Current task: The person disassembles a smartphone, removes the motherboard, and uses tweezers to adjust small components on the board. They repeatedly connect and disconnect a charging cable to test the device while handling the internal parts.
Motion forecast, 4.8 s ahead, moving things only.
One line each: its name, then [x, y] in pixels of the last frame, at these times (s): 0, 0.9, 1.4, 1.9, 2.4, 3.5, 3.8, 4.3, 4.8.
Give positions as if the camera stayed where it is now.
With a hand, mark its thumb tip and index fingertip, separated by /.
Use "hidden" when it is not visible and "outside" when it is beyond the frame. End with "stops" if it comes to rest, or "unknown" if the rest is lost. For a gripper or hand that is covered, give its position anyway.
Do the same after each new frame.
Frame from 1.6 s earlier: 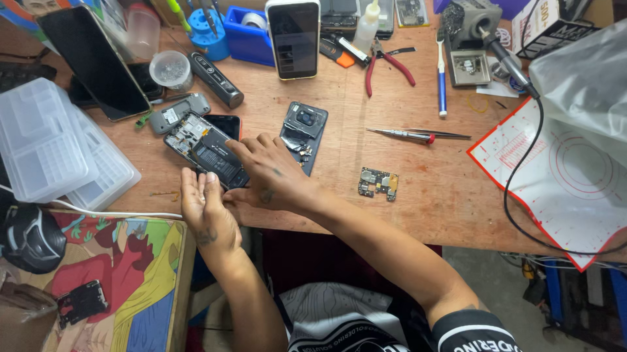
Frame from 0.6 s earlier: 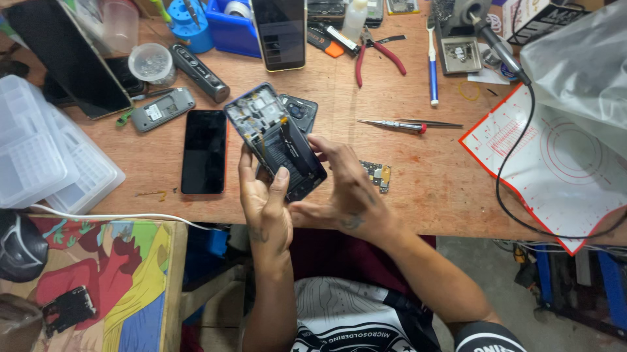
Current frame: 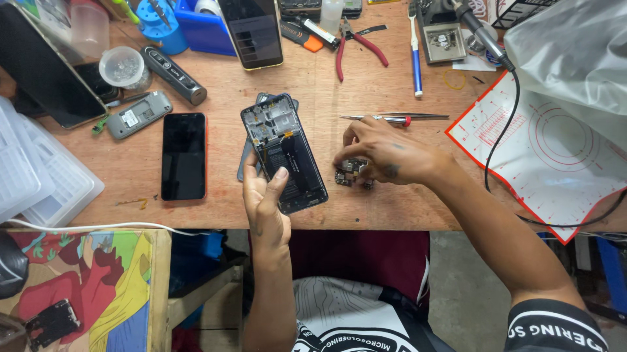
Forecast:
opened blue-framed smartphone: [285, 154] [318, 156] [341, 162] [342, 161] [341, 161] [342, 164] [341, 164] [346, 166] [349, 166]
phone motherboard: [353, 172] [385, 132] [346, 110] [340, 122] [337, 124] [339, 132] stops
left hand: [286, 171]/[264, 138] [315, 173]/[296, 138] [336, 177]/[327, 141] [336, 176]/[327, 140] [336, 178]/[326, 141] [322, 139]/[346, 155] [321, 139]/[346, 155] [339, 150]/[339, 141] [344, 145]/[339, 145]
right hand: [360, 187]/[336, 165] [388, 128]/[383, 106] [358, 108]/[358, 91] [350, 119]/[351, 105] [350, 122]/[350, 109] [354, 125]/[345, 112] [355, 127]/[347, 113] [348, 142]/[345, 112] [351, 136]/[346, 114]

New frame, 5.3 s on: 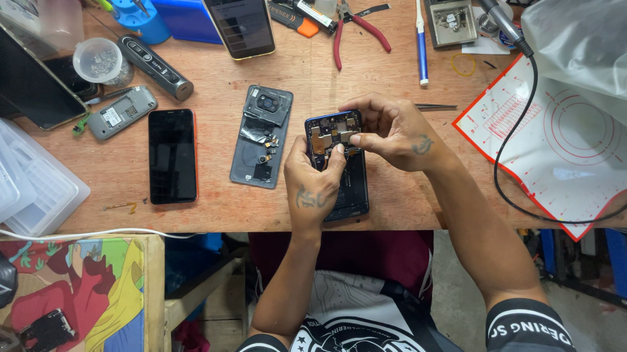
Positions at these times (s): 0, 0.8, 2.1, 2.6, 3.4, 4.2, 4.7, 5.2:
left hand: [341, 145]/[333, 143] [336, 149]/[335, 142] [351, 150]/[340, 145] [335, 154]/[339, 138] [338, 156]/[340, 141] [340, 155]/[343, 141] [339, 156]/[344, 143] [336, 169]/[340, 139]
right hand: [352, 141]/[341, 113] [351, 155]/[336, 110] [356, 157]/[340, 121] [361, 157]/[339, 115] [359, 159]/[339, 119] [359, 159]/[340, 118] [359, 161]/[339, 117] [359, 155]/[339, 114]

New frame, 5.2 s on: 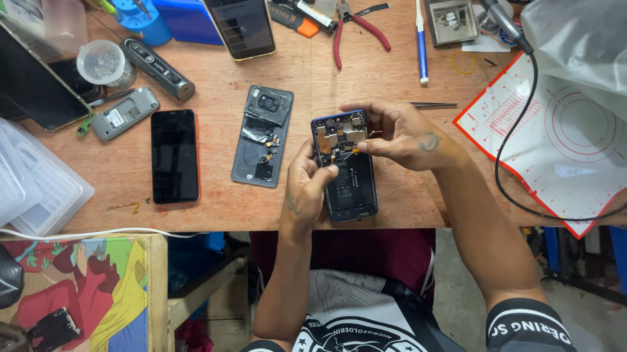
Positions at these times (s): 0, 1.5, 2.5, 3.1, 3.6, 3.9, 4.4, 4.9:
opened blue-framed smartphone: [346, 167] [341, 178] [316, 171] [312, 171] [324, 155] [321, 152] [329, 151] [331, 152]
white multi-head charging cable: hidden outside [592, 253] [549, 266] [555, 232] [532, 225] [522, 232] [511, 228]
left hand: [336, 165]/[340, 134] [372, 192]/[353, 152] [342, 197]/[332, 138] [338, 194]/[329, 136] [344, 169]/[324, 118] [337, 161]/[317, 115] [341, 161]/[326, 113] [343, 160]/[327, 113]
right hand: [360, 151]/[339, 110] [410, 316]/[407, 286] [530, 247]/[545, 232] [486, 309]/[482, 303] [432, 193]/[432, 172] [415, 178]/[411, 156] [412, 177]/[415, 164] [397, 188]/[392, 181]

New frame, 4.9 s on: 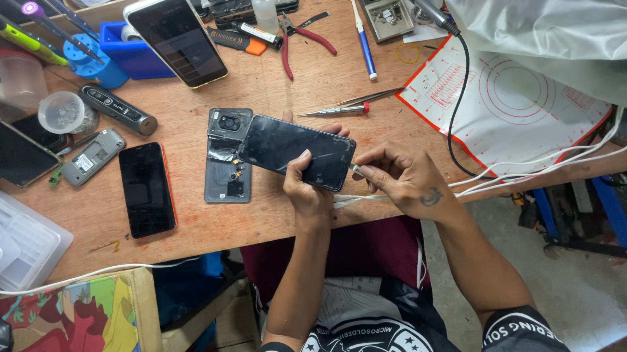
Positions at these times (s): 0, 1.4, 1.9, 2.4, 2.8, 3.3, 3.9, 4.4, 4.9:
opened blue-framed smartphone: [297, 151] [313, 153] [321, 143] [298, 143] [334, 120] [381, 136] [397, 145] [400, 153] [393, 159]
phone motherboard: hidden hidden hidden hidden [321, 96] [389, 108] [409, 110] [413, 117] [402, 122]
white multi-head charging cable: [472, 188] [489, 189] [489, 190] [448, 198] [464, 199] stops
left hand: [307, 155]/[288, 115] [335, 176]/[320, 114] [340, 182]/[345, 137] [337, 165]/[330, 126] [355, 162]/[333, 128] [398, 173]/[351, 129] [370, 181]/[359, 157] [358, 184]/[355, 182] [339, 185]/[336, 180]
right hand: [364, 172]/[359, 167] [362, 177]/[345, 159] [366, 171]/[351, 151] [354, 187]/[358, 181] [385, 183]/[367, 137] [385, 184]/[367, 118] [409, 182]/[375, 116] [416, 186]/[360, 133] [417, 183]/[355, 139]

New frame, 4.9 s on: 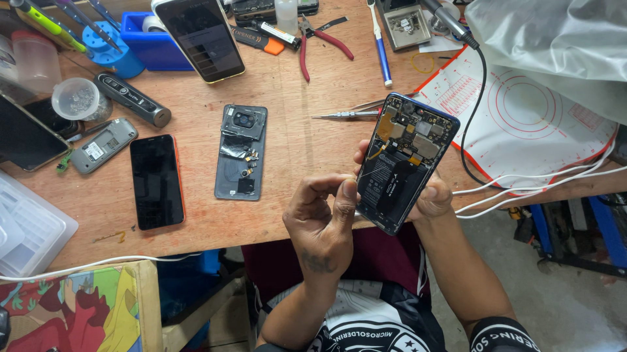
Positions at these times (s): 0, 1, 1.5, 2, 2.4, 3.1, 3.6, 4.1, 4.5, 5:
opened blue-framed smartphone: [405, 163] [399, 153] [339, 149] [312, 156] [302, 150] [302, 149] [306, 150] [316, 148] [334, 150] [348, 144]
phone motherboard: [416, 128] [404, 113] [314, 138] hidden hidden hidden hidden hidden [292, 137] [310, 138]
white multi-head charging cable: [478, 206] [478, 206] [478, 206] [478, 206] [476, 198] [470, 199] [466, 201] [473, 201] [468, 204] [460, 203]
left hand: [352, 186]/[350, 181] [253, 197]/[196, 165] [322, 181]/[355, 157] [277, 166]/[325, 131] [262, 163]/[314, 123] [262, 164]/[311, 118] [265, 166]/[319, 118] [276, 158]/[335, 121] [306, 167]/[349, 127] [329, 175]/[361, 125]
right hand: [429, 189]/[367, 142] [423, 171]/[371, 130] [339, 189]/[370, 123] [389, 169]/[401, 157] [384, 172]/[388, 169] [370, 194]/[375, 191] [370, 196]/[376, 195] [372, 207]/[379, 186] [359, 210]/[377, 145] [356, 205]/[382, 137]

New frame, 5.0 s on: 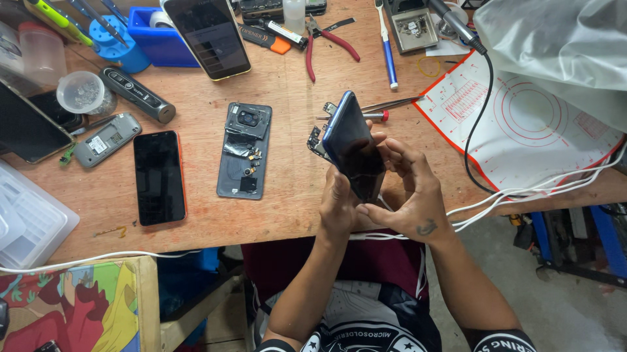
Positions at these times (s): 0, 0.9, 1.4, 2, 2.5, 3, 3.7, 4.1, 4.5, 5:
opened blue-framed smartphone: [355, 147] [386, 157] [385, 157] [382, 153] [359, 138] [350, 138] [357, 148] [354, 159] [357, 163] [390, 156]
phone motherboard: [317, 140] [366, 158] [364, 158] [362, 152] hidden hidden hidden [317, 128] [320, 135] [367, 133]
white multi-head charging cable: [470, 213] [467, 200] [471, 194] [469, 194] [468, 194] [471, 201] [494, 217] stops
left hand: [336, 178]/[369, 128] [371, 202]/[392, 160] [368, 204]/[389, 161] [369, 199]/[390, 151] [345, 154]/[349, 148] [336, 153]/[339, 146] [312, 153]/[340, 145] [312, 145]/[323, 140] [316, 155]/[325, 155] [406, 226]/[401, 139]
right hand: [360, 208]/[389, 141] [373, 215]/[399, 146] [373, 214]/[399, 147] [374, 213]/[396, 145] [362, 191]/[394, 130] [374, 182]/[393, 135] [381, 198]/[379, 178] [380, 201]/[380, 189] [384, 202]/[383, 190] [413, 208]/[394, 183]

